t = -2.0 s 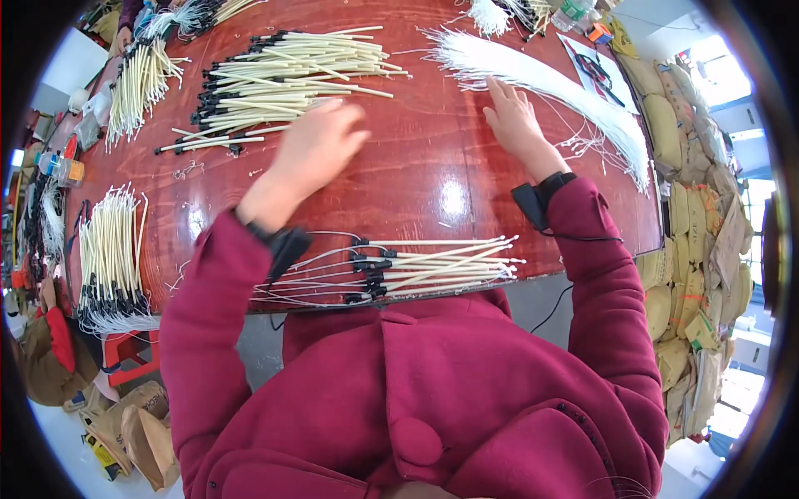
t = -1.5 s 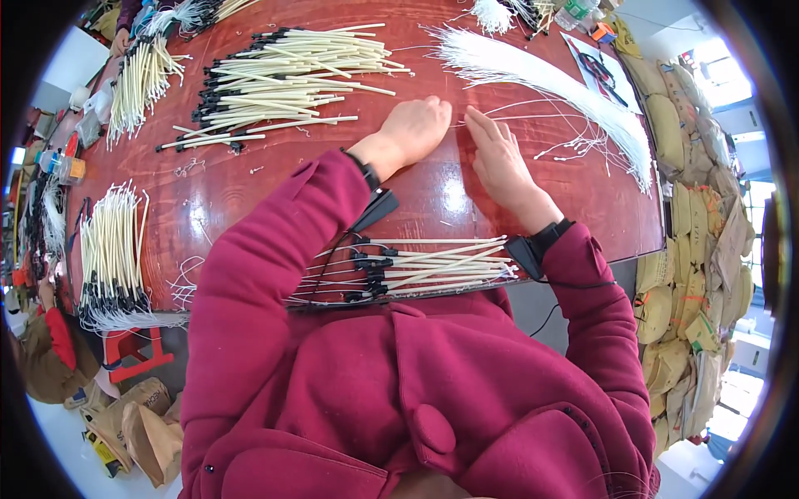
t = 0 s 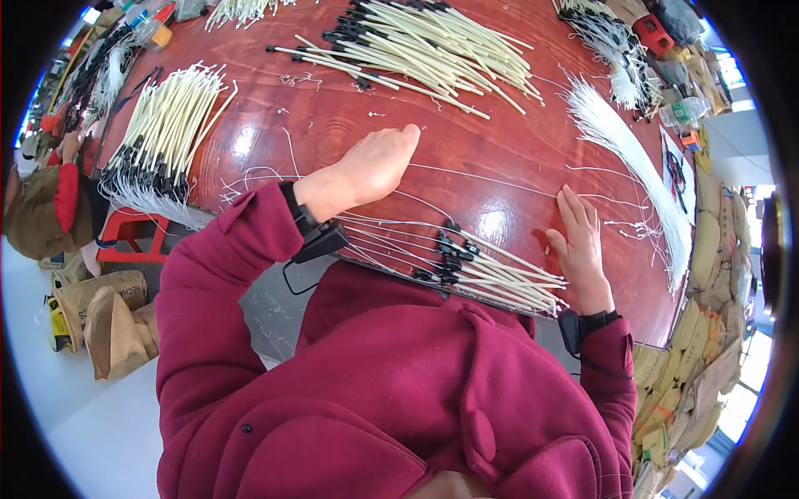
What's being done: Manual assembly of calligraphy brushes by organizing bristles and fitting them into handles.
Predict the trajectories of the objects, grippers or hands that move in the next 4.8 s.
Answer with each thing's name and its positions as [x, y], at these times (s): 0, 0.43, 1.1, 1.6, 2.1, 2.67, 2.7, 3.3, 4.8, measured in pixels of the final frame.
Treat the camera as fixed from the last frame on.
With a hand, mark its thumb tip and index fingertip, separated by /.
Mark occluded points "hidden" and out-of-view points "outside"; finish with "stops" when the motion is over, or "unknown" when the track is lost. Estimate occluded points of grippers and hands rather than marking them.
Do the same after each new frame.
cream tube with black tip: [437, 96] [438, 94] [342, 131] [314, 162] [320, 159] [321, 158] [321, 158] [463, 159] [504, 252]
thin white string: [502, 182] [503, 179] [491, 171] [487, 169] [492, 161] [490, 163] [490, 163] [537, 188] [424, 202]
left hand: [404, 157]/[400, 148] [455, 112]/[452, 102] [386, 129]/[394, 123] [356, 157]/[358, 150] [359, 151]/[362, 144] [359, 149]/[361, 141] [360, 148]/[362, 141] [502, 187]/[503, 183] [500, 162]/[497, 137]
right hand: [547, 231]/[561, 193] [548, 232]/[559, 194] [545, 226]/[560, 192] [543, 225]/[559, 191] [541, 225]/[560, 191] [540, 226]/[560, 190] [540, 226]/[560, 191] [530, 229]/[542, 185] [555, 260]/[563, 233]

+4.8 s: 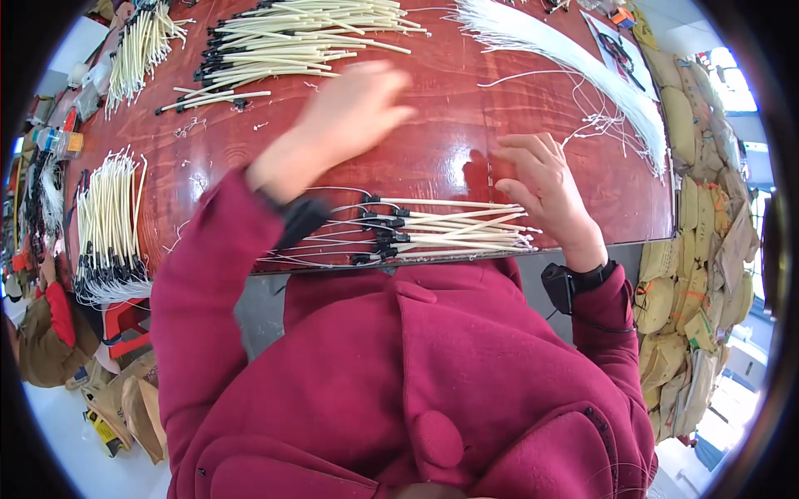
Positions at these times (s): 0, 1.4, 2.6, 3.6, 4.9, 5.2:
cream tube with black tip: hidden [286, 76] [219, 201] [361, 121] [443, 204] [443, 204]
thin white string: [549, 71] [378, 123] [380, 121] [445, 114] [336, 193] hidden
left hand: [396, 112]/[385, 88] [288, 151]/[279, 144] [266, 172]/[265, 166] [347, 133]/[336, 117] [368, 134]/[361, 114] [405, 134]/[405, 110]
right hand: [501, 188]/[498, 156] [472, 146]/[467, 100] [462, 144]/[464, 103] [463, 139]/[461, 90] [527, 64]/[532, 39] [536, 60]/[543, 45]

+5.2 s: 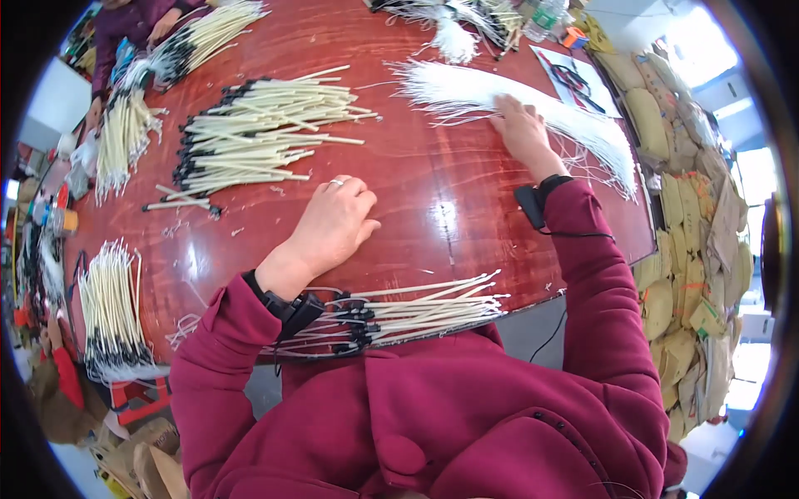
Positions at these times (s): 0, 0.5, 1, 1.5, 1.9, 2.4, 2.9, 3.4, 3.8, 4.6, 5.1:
cream tube with black tip: [177, 203] [177, 203] [177, 203] [177, 203] [177, 203] [177, 203] [177, 203] [173, 204] [210, 254] [250, 244] [316, 227]
thin white string: hidden hidden hidden [489, 146] [431, 201] [396, 214] [393, 221] [388, 218] [386, 219] [387, 218] [400, 204]
left hand: [373, 225]/[371, 202] [448, 168]/[454, 137] [445, 159]/[450, 137] [415, 178]/[413, 175] [372, 224]/[373, 221] [299, 228]/[298, 230] [210, 204]/[206, 196] [196, 197]/[203, 186] [252, 240]/[255, 231] [296, 237]/[302, 229] [293, 221]/[282, 206]
right hand: [494, 118]/[501, 99] [522, 144]/[526, 122] [525, 174]/[531, 152] [493, 198]/[495, 162] [451, 236]/[444, 194] [454, 235]/[443, 207] [450, 240]/[438, 218] [447, 235]/[437, 215] [445, 237]/[436, 216] [435, 239]/[423, 214] [419, 219]/[411, 182]

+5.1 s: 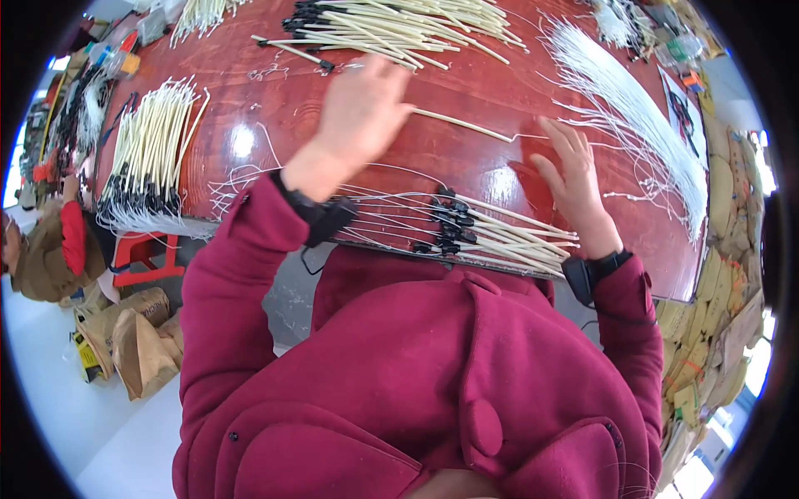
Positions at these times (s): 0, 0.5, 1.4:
cream tube with black tip: [443, 117] [465, 132] [493, 179]
thin white string: [524, 136] [571, 149] [344, 139]
left hand: [417, 104]/[412, 85] [401, 117]/[395, 113] [196, 125]/[194, 129]
right hand: [537, 159]/[543, 122] [494, 138]/[500, 135] [548, 204]/[555, 204]

